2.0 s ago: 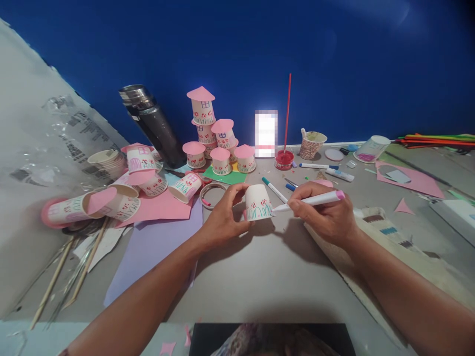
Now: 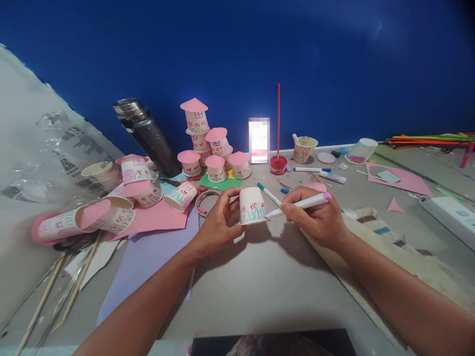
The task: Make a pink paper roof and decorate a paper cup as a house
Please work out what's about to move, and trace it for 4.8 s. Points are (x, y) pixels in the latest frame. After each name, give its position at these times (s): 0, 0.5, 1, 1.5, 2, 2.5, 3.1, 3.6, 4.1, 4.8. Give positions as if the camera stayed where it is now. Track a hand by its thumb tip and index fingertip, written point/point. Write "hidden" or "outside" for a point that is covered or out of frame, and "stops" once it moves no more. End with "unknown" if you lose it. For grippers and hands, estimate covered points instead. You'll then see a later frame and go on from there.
white marker with pink end: (300, 205) (304, 204) (302, 204) (305, 203) (304, 204) (304, 201) (312, 204) (308, 207) stops
right hand: (283, 204)/(285, 216) (288, 202)/(290, 215) (286, 202)/(287, 215) (288, 200)/(290, 213) (285, 201)/(287, 213) (286, 196)/(290, 209) (295, 201)/(291, 207) (287, 206)/(286, 215) stops

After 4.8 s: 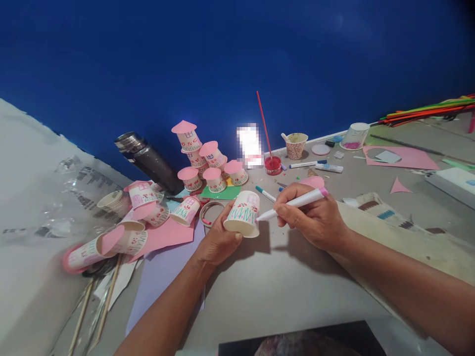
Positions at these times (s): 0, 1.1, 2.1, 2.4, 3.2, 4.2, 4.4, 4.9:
white paper cup with flower drawings: (243, 214) (241, 212) (237, 203) (237, 205) (238, 211) (249, 210) (243, 207) (247, 212)
white marker with pink end: (292, 205) (297, 198) (290, 190) (288, 192) (276, 192) (268, 199) (275, 189) (295, 191)
left hand: (244, 235)/(245, 201) (241, 232)/(244, 203) (220, 201)/(246, 207) (220, 202)/(249, 211) (236, 231)/(243, 203) (245, 238)/(244, 198) (244, 229)/(235, 199) (244, 231)/(235, 197)
right hand: (275, 207)/(278, 216) (278, 196)/(282, 205) (276, 189)/(270, 185) (275, 193)/(268, 187) (264, 216)/(264, 187) (261, 233)/(256, 192) (264, 214)/(264, 181) (284, 191)/(280, 193)

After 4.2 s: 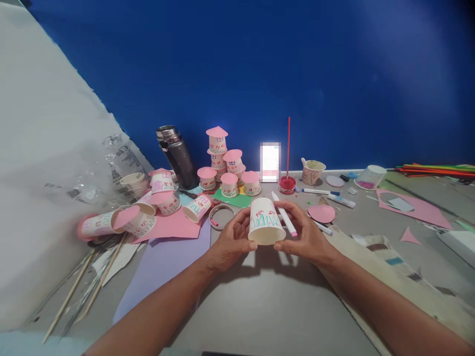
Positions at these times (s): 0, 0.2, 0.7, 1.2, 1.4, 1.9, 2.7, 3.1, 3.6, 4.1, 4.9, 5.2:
white paper cup with flower drawings: (265, 221) (259, 216) (261, 222) (259, 229) (257, 229) (258, 230) (259, 234) (261, 238) (268, 228) stops
white marker with pink end: (284, 215) (292, 208) (315, 213) (309, 225) (307, 232) (305, 235) (281, 221) (281, 224) (290, 215) (288, 216) (285, 218) (284, 219)
left hand: (260, 247)/(261, 209) (258, 238)/(251, 207) (253, 240)/(252, 206) (265, 247)/(258, 212) (268, 249)/(256, 210) (267, 249)/(258, 212) (272, 253)/(260, 210) (276, 267)/(262, 211) (267, 250)/(261, 211) (265, 246)/(262, 213) stops
right hand: (272, 246)/(274, 206) (278, 229)/(283, 198) (305, 211)/(299, 213) (292, 224)/(290, 228) (288, 233)/(285, 234) (285, 233)/(282, 238) (269, 257)/(265, 213) (275, 255)/(264, 218) (281, 246)/(277, 205) (279, 246)/(274, 204) (277, 249)/(271, 207) (277, 249)/(271, 209)

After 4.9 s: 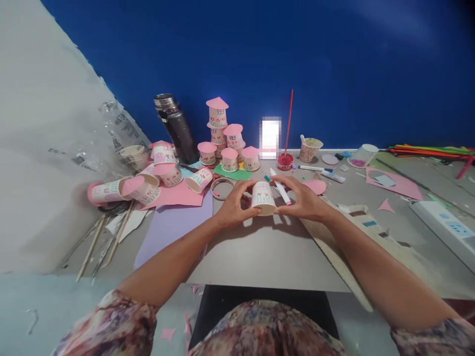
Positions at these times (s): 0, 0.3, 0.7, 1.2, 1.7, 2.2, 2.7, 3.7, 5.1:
white paper cup with flower drawings: (263, 198) (262, 197) (264, 195) (261, 195) (264, 190) (256, 187) (258, 186) (261, 185) (256, 176)
white marker with pink end: (281, 188) (280, 189) (283, 186) (279, 190) (285, 189) (285, 184) (299, 178) (305, 183) (294, 174)
left hand: (262, 211)/(261, 184) (261, 212)/(261, 184) (263, 214)/(262, 183) (259, 215)/(263, 183) (262, 213)/(258, 179) (257, 210)/(257, 180) (251, 209)/(256, 180) (258, 209)/(254, 182) (250, 196)/(243, 172)
right hand: (272, 213)/(268, 179) (272, 214)/(268, 180) (276, 210)/(271, 177) (275, 213)/(268, 180) (275, 210)/(270, 176) (275, 202)/(274, 174) (289, 177)/(284, 176) (297, 178)/(294, 186) (289, 175)/(285, 169)

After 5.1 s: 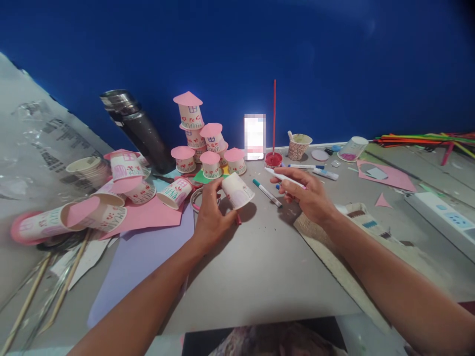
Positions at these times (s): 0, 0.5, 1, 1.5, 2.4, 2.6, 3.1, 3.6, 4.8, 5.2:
white paper cup with flower drawings: (237, 191) (252, 204) (252, 204) (252, 204) (252, 204) (252, 204) (256, 209) (250, 197) (260, 196) (256, 187)
white marker with pink end: (285, 178) (285, 181) (286, 183) (278, 197) (272, 212) (278, 203) (293, 175) hidden hidden hidden
pink marker cap: hidden hidden hidden (231, 202) (240, 209) (244, 202) hidden hidden hidden hidden
left hand: (237, 207)/(226, 180) (244, 220)/(232, 204) (230, 216)/(226, 221) (233, 195)/(227, 199) (246, 209)/(235, 210) (246, 204)/(238, 203) (251, 221)/(252, 200) (240, 209)/(239, 182) (244, 204)/(258, 186) (253, 210)/(244, 176)
right hand: (280, 180)/(274, 172) (276, 185)/(271, 175) (279, 179)/(271, 177) (274, 197)/(265, 196) (265, 206)/(259, 211) (270, 197)/(265, 201) (293, 170)/(289, 172) (295, 177)/(286, 173) (318, 166)/(313, 171) (309, 167)/(305, 170)

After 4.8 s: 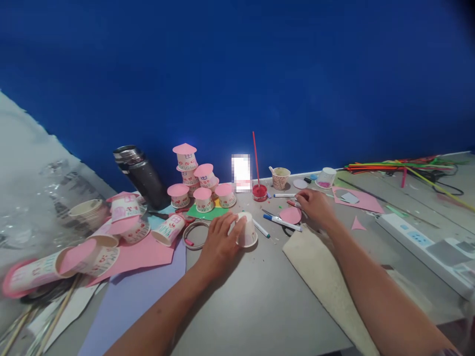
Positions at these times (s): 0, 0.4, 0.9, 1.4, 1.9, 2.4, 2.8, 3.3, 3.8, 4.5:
white paper cup with flower drawings: (246, 229) (242, 223) (228, 220) (231, 219) (231, 219) (231, 218) (234, 220) (231, 219) (243, 225) (249, 233)
left hand: (235, 237)/(246, 220) (242, 243)/(233, 210) (221, 234)/(236, 220) (220, 220)/(239, 227) (217, 220)/(235, 228) (218, 218)/(232, 228) (219, 218)/(238, 227) (220, 218)/(237, 226) (241, 245)/(232, 215) (245, 252)/(239, 216)
right hand: (299, 196)/(297, 200) (291, 198)/(288, 200) (271, 204)/(270, 208) (275, 202)/(274, 206) (281, 203)/(279, 206) (283, 200)/(281, 203) (282, 197)/(279, 202) (262, 199)/(260, 205) (265, 230)/(259, 203) (256, 236)/(250, 215)

